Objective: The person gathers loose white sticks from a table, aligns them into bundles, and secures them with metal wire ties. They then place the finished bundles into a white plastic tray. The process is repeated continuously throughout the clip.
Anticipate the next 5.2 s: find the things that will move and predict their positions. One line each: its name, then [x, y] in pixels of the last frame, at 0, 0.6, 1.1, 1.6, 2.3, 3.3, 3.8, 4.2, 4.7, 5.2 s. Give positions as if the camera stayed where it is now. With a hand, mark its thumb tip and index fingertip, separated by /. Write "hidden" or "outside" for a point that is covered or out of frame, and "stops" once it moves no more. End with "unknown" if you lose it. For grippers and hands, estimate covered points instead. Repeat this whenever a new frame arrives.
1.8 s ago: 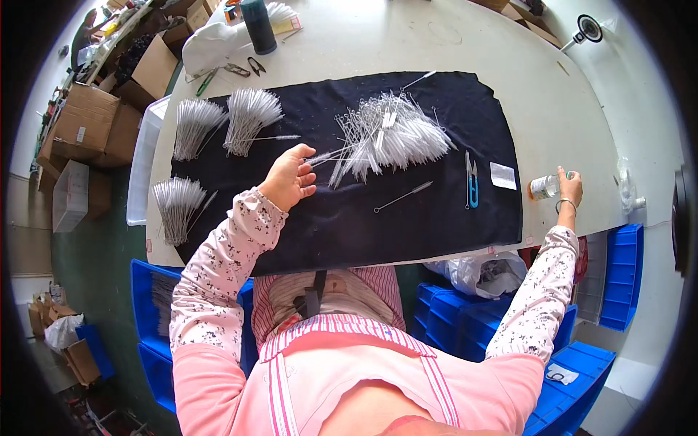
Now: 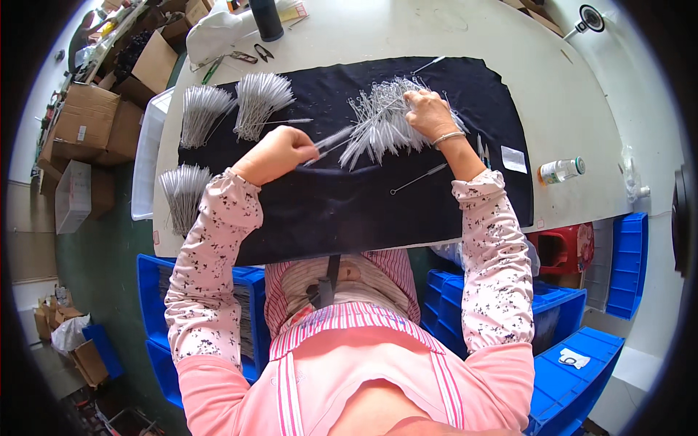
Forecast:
bundle of white wire brushes: [329, 143] [336, 140] [348, 121] [370, 120] [378, 128] [376, 117] [376, 124] [319, 98] [289, 131] [268, 147]
left hand: [314, 155]/[311, 156] [340, 113]/[350, 103] [363, 99]/[348, 113] [384, 114]/[369, 116] [395, 114]/[377, 114] [392, 100]/[389, 102] [386, 112]/[384, 111] [333, 77]/[332, 73] [282, 103]/[288, 86] [256, 123]/[258, 112]
right hand: [410, 113]/[407, 97] [411, 114]/[407, 99] [409, 111]/[410, 95] [408, 104]/[410, 86] [411, 116]/[423, 99] [415, 108]/[424, 96] [397, 117]/[418, 95] [400, 118]/[422, 96] [311, 174]/[315, 150] [374, 177]/[367, 189]

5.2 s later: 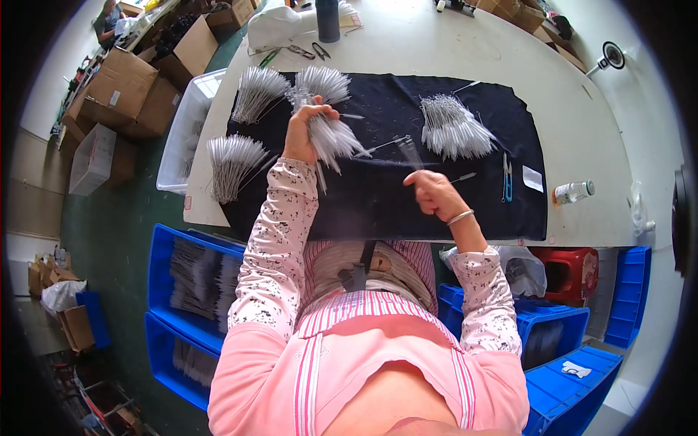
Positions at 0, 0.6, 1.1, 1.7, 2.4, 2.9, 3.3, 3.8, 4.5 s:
bundle of white wire brushes: [325, 131] [360, 158] [358, 133] [367, 164] [372, 199] [368, 159] [360, 168] hidden hidden
single white wire brush: [460, 179] [460, 179] [460, 179] [460, 179] [460, 179] [452, 188] [378, 170] hidden hidden
left hand: [319, 108]/[321, 98] [371, 143]/[369, 133] [378, 129]/[373, 122] [383, 168]/[378, 160] [392, 197]/[386, 191] [389, 165]/[384, 159] [377, 169]/[376, 155] [390, 174]/[389, 159] [385, 184]/[382, 170]
right hand: [416, 172]/[408, 183] [368, 152]/[377, 139] [456, 88]/[450, 88] [391, 148]/[388, 145] [380, 175]/[377, 173] [449, 186]/[445, 179] [388, 168]/[384, 159] [341, 172]/[341, 144] [340, 199]/[342, 174]

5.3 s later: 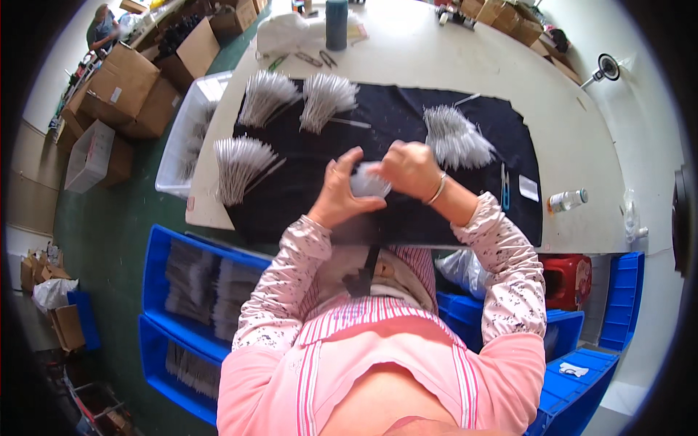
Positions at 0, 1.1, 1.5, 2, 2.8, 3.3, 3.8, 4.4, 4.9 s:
bundle of white wire brushes: [369, 182] [351, 165] [336, 164] [343, 164] [339, 163] [361, 167] [370, 168] [370, 176] [371, 205]
left hand: [381, 203]/[362, 153] [370, 196]/[364, 192] [362, 193]/[345, 181] [362, 195]/[340, 173] [355, 188]/[352, 182] [357, 184]/[351, 185] [353, 182]/[357, 187] [379, 203]/[379, 205] [389, 249]/[387, 249]
right hand: [373, 170]/[390, 165] [382, 132]/[367, 126] [394, 137]/[370, 138] [389, 139]/[370, 140] [390, 151]/[404, 124] [373, 169]/[370, 164] [370, 171]/[369, 166] [371, 184]/[362, 181] [382, 232]/[338, 204]

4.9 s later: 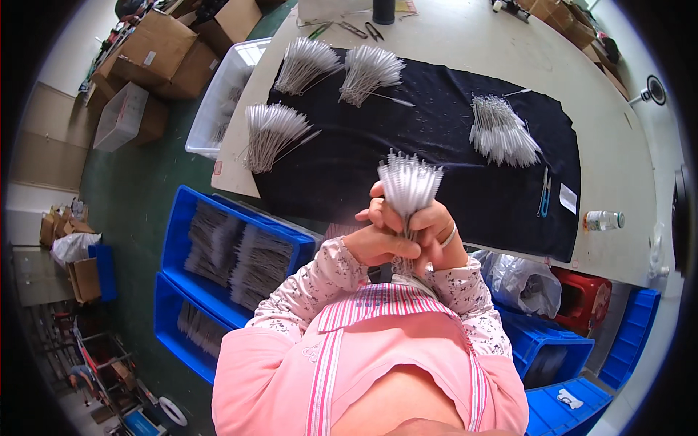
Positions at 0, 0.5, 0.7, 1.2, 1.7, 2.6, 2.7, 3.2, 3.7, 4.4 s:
bundle of white wire brushes: [409, 194] [336, 132] [337, 142] stops
bundle of white wire brushes: hidden hidden hidden hidden hidden [471, 125] [471, 126] [472, 126] [456, 125] [460, 118]
left hand: [421, 243]/[418, 243] [350, 154]/[314, 143] [349, 163]/[313, 148] [414, 146]/[377, 115] [497, 115]/[476, 114] [487, 121]/[484, 124] [485, 123]/[481, 124] [488, 120]/[486, 121] [473, 119]/[469, 122] [471, 115]/[470, 110]
right hand: [416, 224]/[374, 186] [426, 176]/[424, 167] [440, 174]/[441, 167] [495, 123]/[512, 111] [507, 127]/[516, 118] [498, 128]/[515, 119] [491, 132]/[513, 119] [493, 133]/[514, 121] [488, 134]/[512, 120] [479, 115]/[510, 117]

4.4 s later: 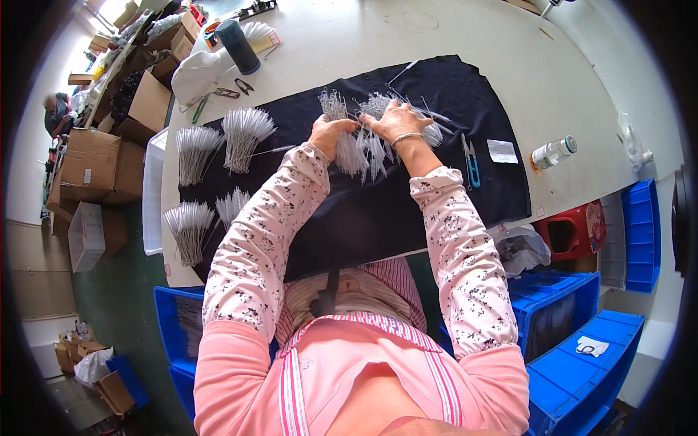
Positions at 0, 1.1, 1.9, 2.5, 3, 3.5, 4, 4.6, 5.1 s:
bundle of white wire brushes: [344, 133] [292, 182] [310, 198] [320, 217] [327, 232] [326, 233] [313, 208] [302, 202] [282, 205]
left hand: [353, 124]/[352, 118] [277, 160]/[273, 156] [328, 203]/[321, 184] [318, 208]/[320, 182] [336, 212]/[338, 201] [333, 210]/[332, 203] [265, 214]/[276, 188] [322, 216]/[321, 209] [307, 231]/[313, 211]
right hand: [361, 120]/[398, 102] [336, 158]/[335, 155] [350, 188]/[341, 164] [287, 235]/[277, 209] [305, 231]/[302, 214] [304, 228]/[308, 216] [308, 178]/[323, 171] [322, 203]/[304, 203] [283, 172]/[288, 142]

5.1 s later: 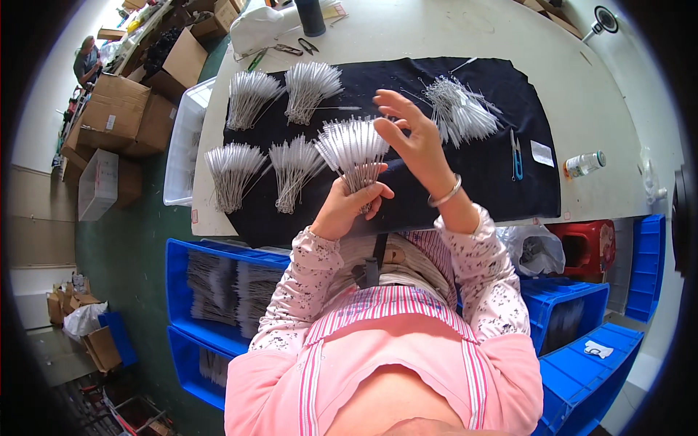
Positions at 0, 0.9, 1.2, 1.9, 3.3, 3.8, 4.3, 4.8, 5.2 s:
bundle of white wire brushes: [356, 156] [346, 160] [347, 160] [333, 157] [367, 194] [284, 158] [303, 160] stops
left hand: [378, 185]/[383, 168] [367, 190]/[367, 156] [363, 188]/[368, 164] [356, 176]/[353, 160] [392, 222]/[394, 214] [299, 174]/[264, 176] [308, 186]/[284, 177] stops
right hand: [377, 118]/[382, 94] [368, 123]/[352, 123] [384, 104]/[375, 114] [377, 141]/[376, 144] [351, 160]/[369, 161] [363, 128]/[361, 140] [326, 175]/[321, 181] [324, 162]/[308, 174] [326, 161]/[309, 170]

